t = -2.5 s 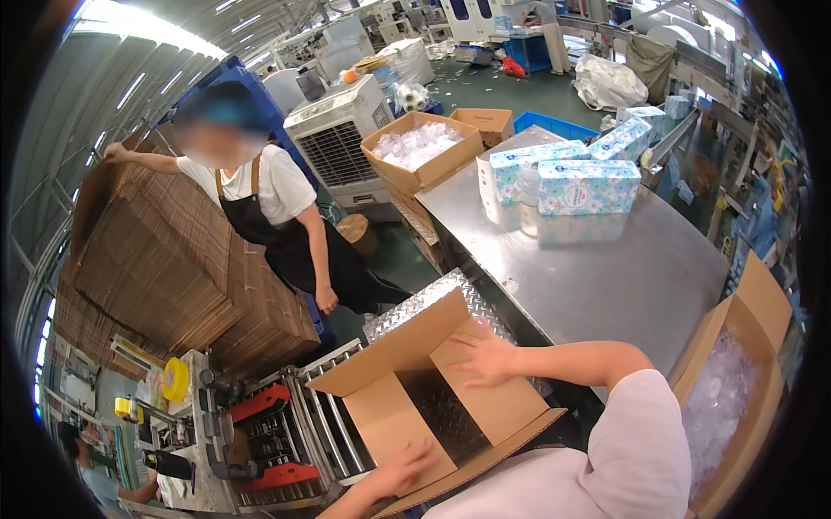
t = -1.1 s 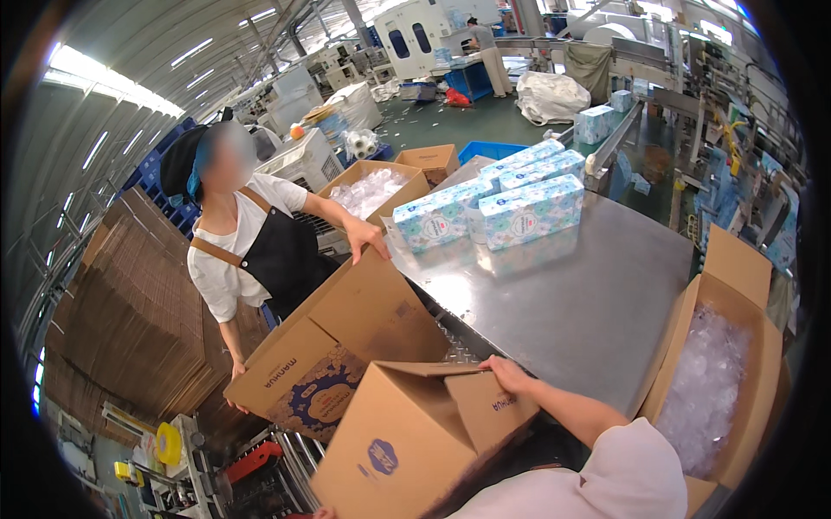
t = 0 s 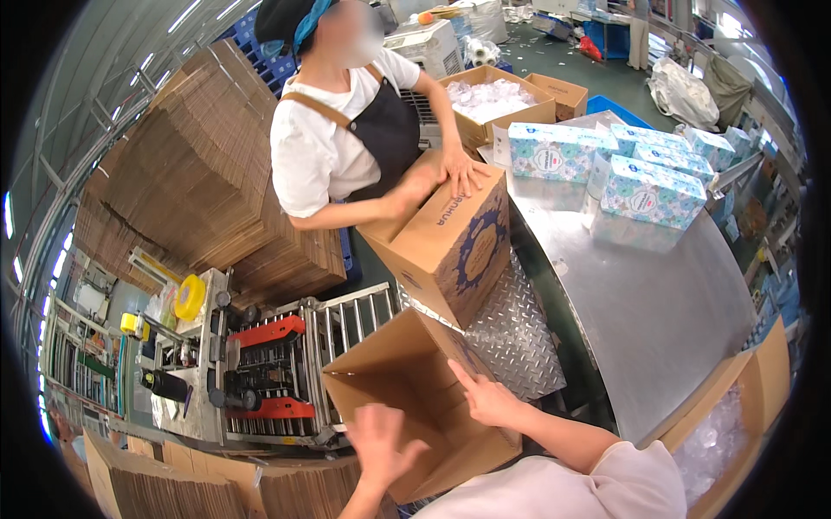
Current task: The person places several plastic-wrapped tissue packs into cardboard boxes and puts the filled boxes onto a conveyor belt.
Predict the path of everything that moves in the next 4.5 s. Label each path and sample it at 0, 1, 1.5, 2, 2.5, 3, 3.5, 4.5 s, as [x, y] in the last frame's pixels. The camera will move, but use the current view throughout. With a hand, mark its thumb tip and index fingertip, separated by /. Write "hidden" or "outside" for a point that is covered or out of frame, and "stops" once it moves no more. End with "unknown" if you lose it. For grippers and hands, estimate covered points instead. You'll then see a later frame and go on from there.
brown cardboard box: [418, 405] [488, 366] [535, 340] [510, 339] [492, 319] [596, 227] stops
bunch of three blue floral tissue packs: [653, 179] [653, 179] [653, 179] [653, 179] [630, 177] [648, 247] [651, 282] [522, 339]
left hand: [417, 444]/[399, 407] [426, 394]/[406, 369] [446, 377]/[419, 361] [428, 392]/[402, 375] [426, 401]/[400, 388] [589, 315]/[612, 291] [644, 344]/[651, 301] [508, 420]/[470, 379]
right hand: [467, 399]/[456, 361] [533, 368]/[542, 363] [639, 190]/[640, 194] [611, 164]/[611, 154] [607, 131]/[611, 137] [588, 236]/[589, 241] [688, 279]/[677, 282] [569, 319]/[553, 328]

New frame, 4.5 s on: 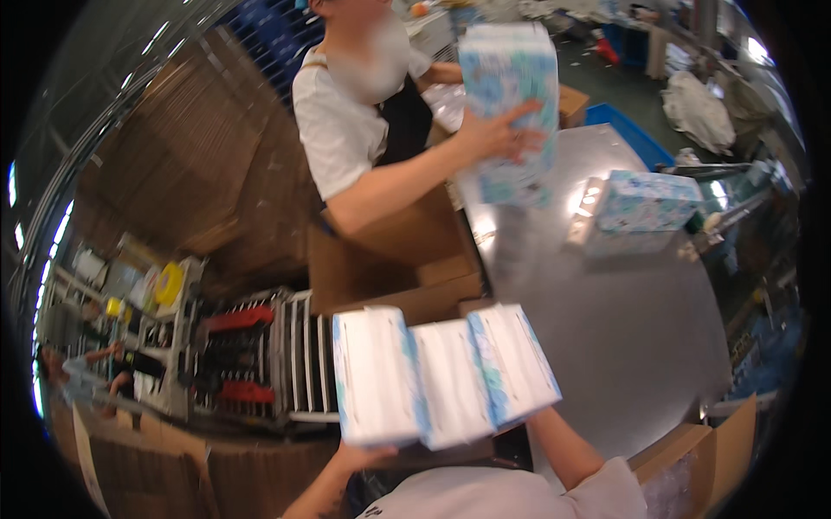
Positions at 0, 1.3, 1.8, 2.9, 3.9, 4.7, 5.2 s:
brown cardboard box: [422, 454] [422, 454] [422, 454] [409, 382] [411, 386] [419, 379] [419, 374]
bunch of three blue floral tissue packs: [441, 376] [419, 381] [441, 370] [426, 385] stops
blue floral tissue pack: [647, 202] [647, 202] [647, 202] [647, 202] [647, 202] [539, 251] [632, 247]
left hand: [397, 453]/[376, 405] [423, 354]/[412, 340] [449, 372]/[440, 347] [364, 387]/[342, 363] [352, 386]/[340, 365] [346, 386]/[326, 370] [344, 388]/[324, 374]
right hand: [507, 361]/[489, 365] [429, 363]/[428, 352] [618, 518]/[621, 518] outside [482, 391]/[482, 373] [571, 297]/[570, 286] [531, 410]/[535, 391]

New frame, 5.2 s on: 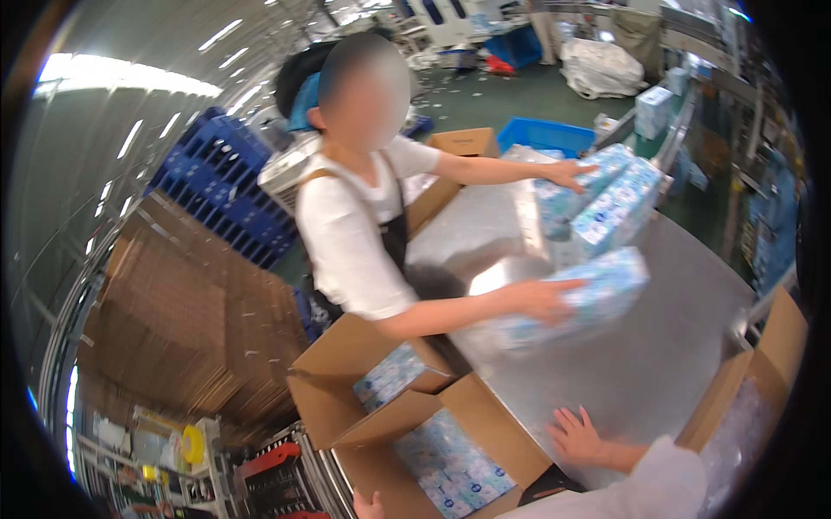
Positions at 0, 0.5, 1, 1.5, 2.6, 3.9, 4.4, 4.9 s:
left hand: [379, 490]/[357, 483] [382, 484]/[367, 474] [381, 483]/[369, 474] [381, 483]/[368, 474] [382, 484]/[370, 475] [388, 479]/[371, 472] [381, 485]/[369, 478] [376, 487]/[362, 480]
right hand: [558, 443]/[554, 425] [555, 442]/[552, 423] [553, 443]/[552, 423] [553, 442]/[551, 423] [553, 443]/[552, 424] [553, 438]/[551, 417] [549, 444]/[547, 425] [541, 358]/[535, 337]

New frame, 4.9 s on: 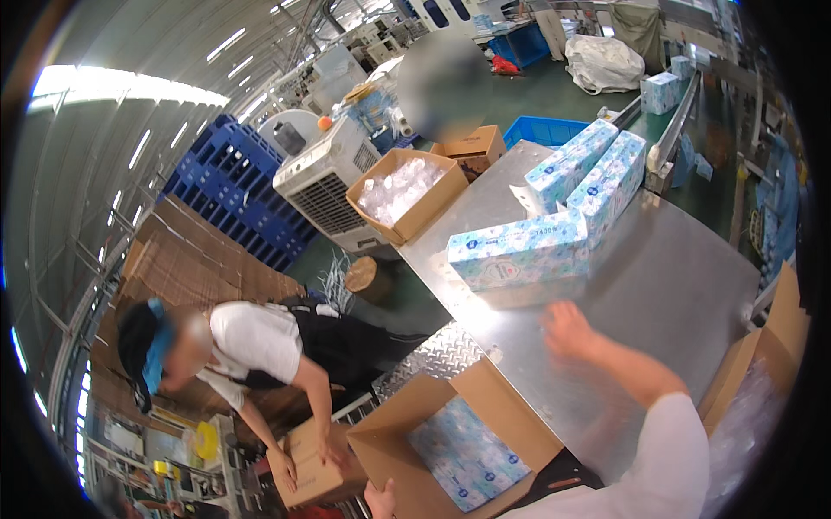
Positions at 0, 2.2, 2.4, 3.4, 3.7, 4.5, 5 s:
brown cardboard box: [454, 448] [398, 479] [398, 479] [398, 479] [398, 479] [398, 479] [439, 469]
bunch of three blue floral tissue packs: [561, 210] [584, 342] [562, 349] [363, 479] [392, 470] [422, 472] [393, 486]
left hand: [391, 480]/[376, 474] [543, 428]/[532, 410] [506, 362]/[516, 357] [402, 477]/[374, 464] [415, 438]/[406, 435] [460, 457]/[450, 439] [470, 480]/[463, 468]
right hand: [550, 342]/[544, 322] [639, 302]/[619, 309] [610, 300]/[591, 313] [504, 411]/[505, 406] [430, 441]/[435, 414] [415, 425]/[410, 410] [455, 454]/[448, 434]

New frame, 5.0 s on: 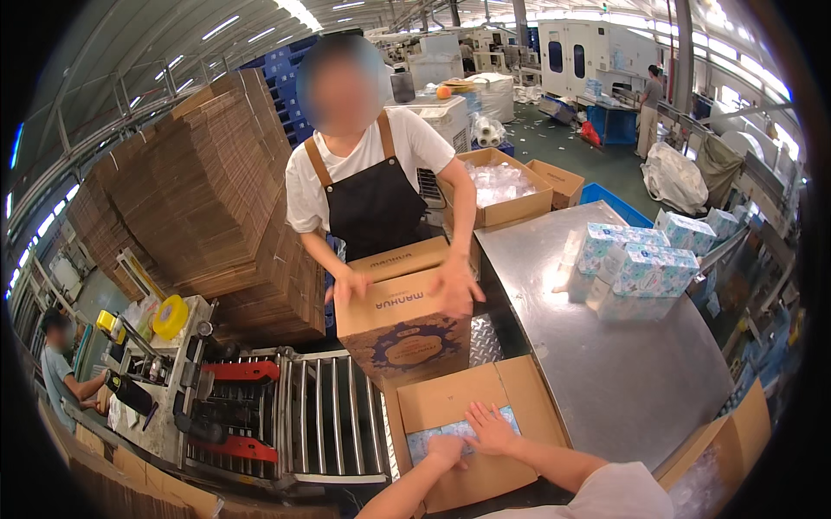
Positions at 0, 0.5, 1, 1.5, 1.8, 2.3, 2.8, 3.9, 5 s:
brown cardboard box: [474, 435] [474, 432] [450, 457] [437, 476] [405, 459] [269, 395] [226, 391] [163, 473] hidden
left hand: [462, 464]/[457, 451] [451, 386]/[441, 380] [393, 448]/[382, 452] [392, 441]/[390, 448] [352, 419]/[348, 426] [304, 395]/[287, 384] [276, 404]/[266, 393] [149, 315]/[87, 338] [336, 466]/[328, 448]
right hand: [467, 432]/[468, 410] [482, 437]/[481, 422] [551, 425]/[547, 431] [525, 491]/[534, 474] [490, 470]/[499, 458] [331, 405]/[332, 393] [491, 476]/[497, 470] [423, 450]/[419, 439] [459, 423]/[482, 405]

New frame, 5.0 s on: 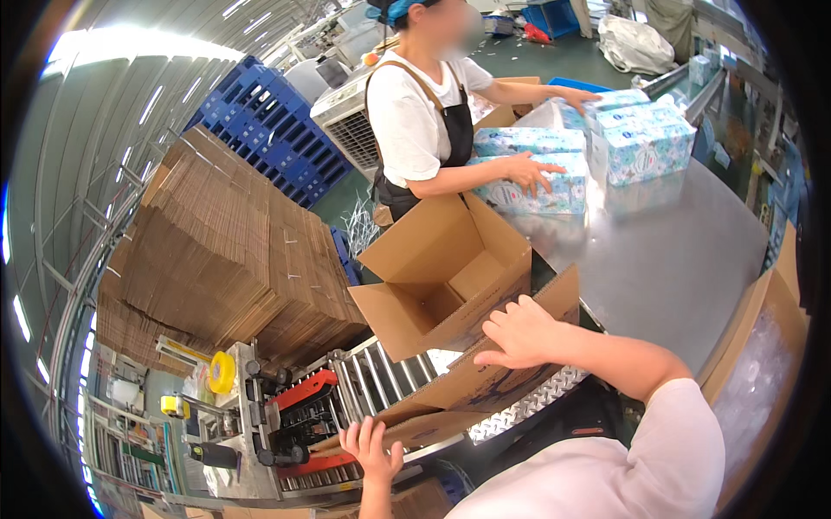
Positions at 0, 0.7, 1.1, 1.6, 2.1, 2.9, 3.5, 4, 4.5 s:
brown cardboard box: [467, 383] [474, 364] [486, 367] [479, 371] [473, 398] [485, 366] [461, 409] [496, 389] [472, 397]
left hand: [394, 441]/[380, 426] [406, 457]/[414, 460] [510, 411]/[493, 408] [440, 488]/[448, 465] [415, 429]/[419, 426] [417, 420]/[404, 410] [483, 497]/[487, 476] [432, 443]/[405, 423] [433, 436]/[427, 431]
right hand: [480, 361]/[500, 334] [535, 291]/[547, 288] [525, 369]/[512, 334] [525, 363]/[513, 348] [477, 370]/[479, 339] [554, 310]/[540, 317] [483, 374]/[478, 358] [559, 341]/[542, 322] [540, 370]/[543, 367]

